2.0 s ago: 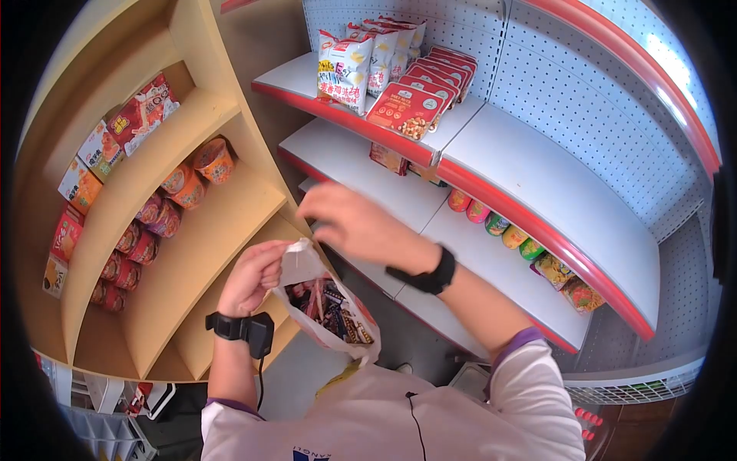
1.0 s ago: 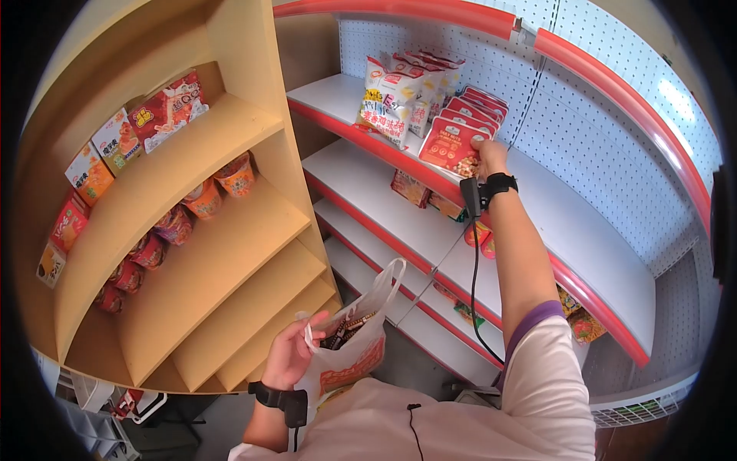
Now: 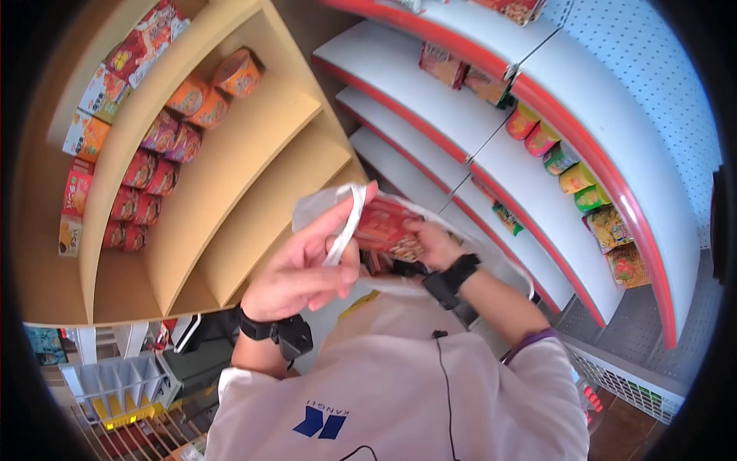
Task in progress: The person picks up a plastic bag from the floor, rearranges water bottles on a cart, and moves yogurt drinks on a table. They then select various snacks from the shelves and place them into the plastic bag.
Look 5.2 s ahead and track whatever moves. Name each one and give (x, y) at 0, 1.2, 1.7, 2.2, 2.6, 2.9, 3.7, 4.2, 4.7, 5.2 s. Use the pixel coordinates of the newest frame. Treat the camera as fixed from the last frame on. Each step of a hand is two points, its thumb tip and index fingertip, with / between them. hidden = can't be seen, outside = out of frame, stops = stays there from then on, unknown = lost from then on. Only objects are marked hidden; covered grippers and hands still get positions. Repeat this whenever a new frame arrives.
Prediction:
white plastic shopping bag: (386, 240) (354, 228) (372, 229) (377, 238) (397, 248) (402, 260) (397, 278) (326, 238) (299, 226) (363, 233)
bunch of red snack packets: hidden outside outside (548, 43) (418, 269) (402, 255) (366, 275) hidden hidden hidden
white puffed snack bag: outside outside outside outside outside outside outside outside (374, 218) (352, 245)
left hand: (352, 277)/(361, 192) (322, 254)/(321, 192) (314, 244)/(315, 185) (336, 239)/(341, 163) (360, 290)/(382, 193) (381, 317)/(407, 223) (346, 281)/(356, 221) (296, 255)/(302, 195) (268, 239)/(276, 168) (298, 244)/(308, 172)
right hand: (400, 225)/(388, 226) outside outside (595, 54)/(576, 48) (441, 261)/(426, 254) (407, 239)/(399, 233) outside outside (397, 226)/(385, 179) (354, 240)/(336, 208)

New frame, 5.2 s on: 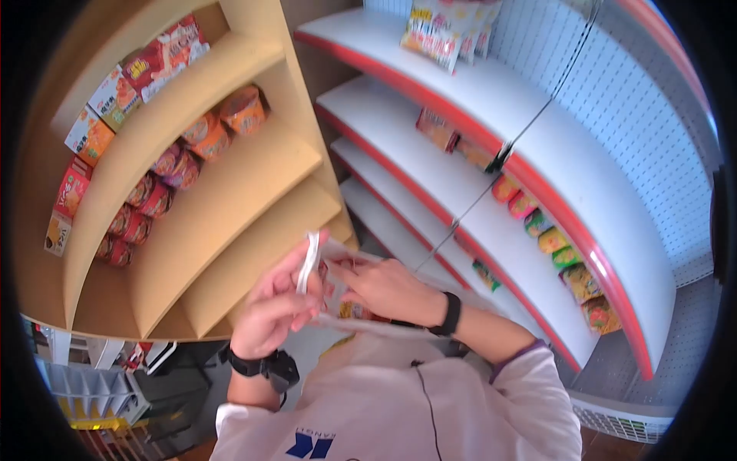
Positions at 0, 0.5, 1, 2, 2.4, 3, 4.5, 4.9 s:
white plastic shopping bag: (368, 297) (366, 298) (317, 261) (366, 269) (330, 255) (277, 243) (420, 367) (418, 425)
white puffed snack bag: (346, 300) (382, 300) (342, 272) (383, 283) (353, 273) (318, 254) hidden hidden
white puffed snack bag: (434, 32) (438, 28) (435, 88) hidden hidden hidden hidden hidden
pair of white puffed snack bags: (474, 28) (474, 28) (474, 28) (474, 28) (462, 24) (466, 31) (330, 307) (379, 389)
left hand: (312, 303)/(320, 236) (333, 306)/(347, 233) (287, 268)/(302, 204) (315, 276)/(335, 221) (298, 277)/(313, 218) (259, 260)/(259, 212) (338, 377)/(360, 320) (348, 434)/(370, 381)
right hand: (350, 296)/(336, 267) (445, 21)/(477, 25) (482, 111)/(483, 84) (422, 69)/(425, 51) (465, 7)/(500, 13) (469, 2)/outside (331, 349)/(335, 330) (397, 410)/(407, 400)

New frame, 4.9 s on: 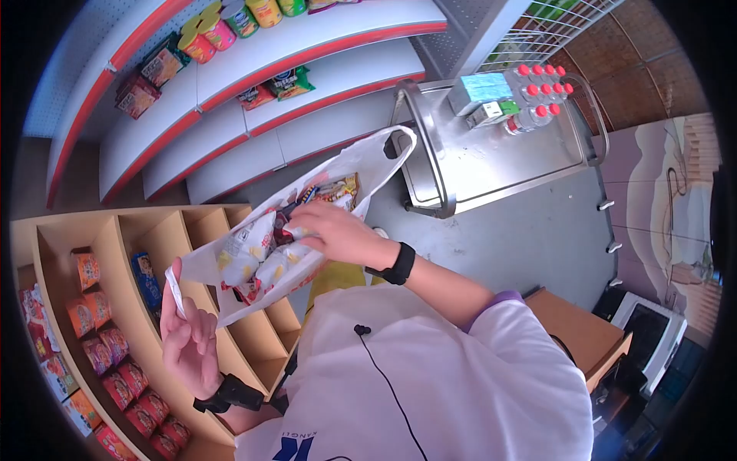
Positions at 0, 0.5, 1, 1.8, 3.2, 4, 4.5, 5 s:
white plastic shopping bag: (290, 234) (296, 286) (288, 307) (368, 326) (313, 299) (312, 281) (356, 293) (362, 298)
pair of white puffed snack bags: (256, 256) (263, 305) (260, 313) (342, 338) (275, 317) (277, 289) (317, 295) (331, 301)
left hand: (186, 323)/(176, 264) (195, 357)/(192, 298) (216, 325)/(218, 288) (320, 327)/(324, 318) (258, 297)/(262, 296) (251, 268)/(248, 267) (296, 275)/(299, 275) (306, 273)/(311, 273)
right hand: (306, 247)/(294, 229) (420, 223)/(434, 202) (363, 294)/(360, 298) (430, 320)/(427, 326) (385, 280)/(386, 288) (386, 275)/(389, 286) (435, 295)/(426, 304) (441, 312)/(432, 318)

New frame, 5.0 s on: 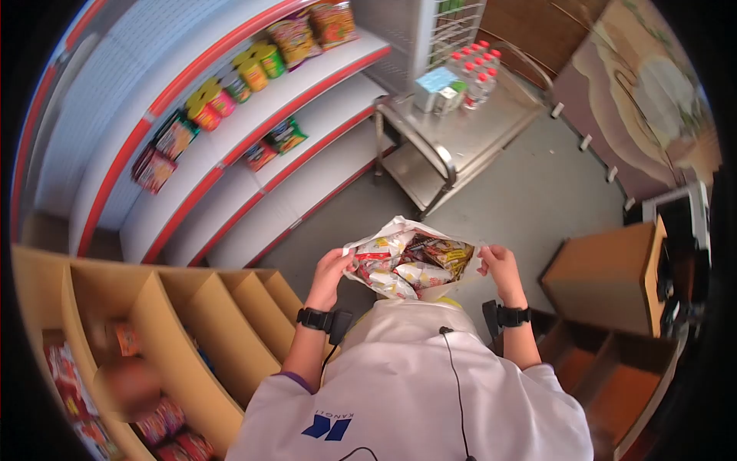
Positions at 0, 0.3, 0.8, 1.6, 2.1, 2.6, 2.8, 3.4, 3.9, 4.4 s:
white plastic shopping bag: (409, 260) (375, 272) (328, 287) (334, 275) (347, 255) (343, 245) (337, 236) (270, 184) (275, 184) (300, 188)
pair of white puffed snack bags: (381, 259) (347, 276) (305, 298) (323, 300) (342, 285) (333, 278) (325, 266) (251, 213) (255, 200) (279, 198)
left hand: (351, 253)/(355, 255) (320, 270)/(323, 276) (284, 299)/(291, 294) (305, 313)/(310, 309) (336, 307)/(343, 309) (326, 295)/(332, 297) (309, 287)/(313, 290) (226, 225)/(200, 220) (233, 204)/(234, 195) (250, 198)/(260, 193)
right hand: (483, 247)/(479, 259) (449, 250)/(448, 262) (397, 234)/(402, 245) (355, 194)/(367, 202) (337, 175)/(351, 182) (352, 182)/(363, 187) (358, 177)/(367, 181) (331, 102)/(340, 113) (332, 140)/(346, 147) (370, 161)/(376, 172)

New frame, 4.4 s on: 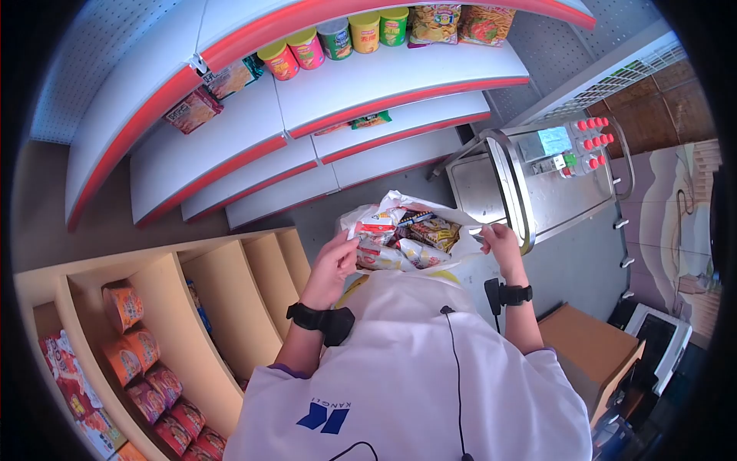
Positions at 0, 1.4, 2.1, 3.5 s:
white plastic shopping bag: (409, 235) (430, 240) (500, 273) (625, 242)
pair of white puffed snack bags: (379, 235) (401, 237) (488, 263) (614, 228)
left hand: (353, 240)/(364, 230) (380, 243)/(380, 220) (482, 266)/(483, 265) (635, 208)/(633, 185)
right hand: (483, 227)/(482, 238) (487, 241)/(488, 251) (534, 304)/(530, 315) (669, 263)/(660, 266)

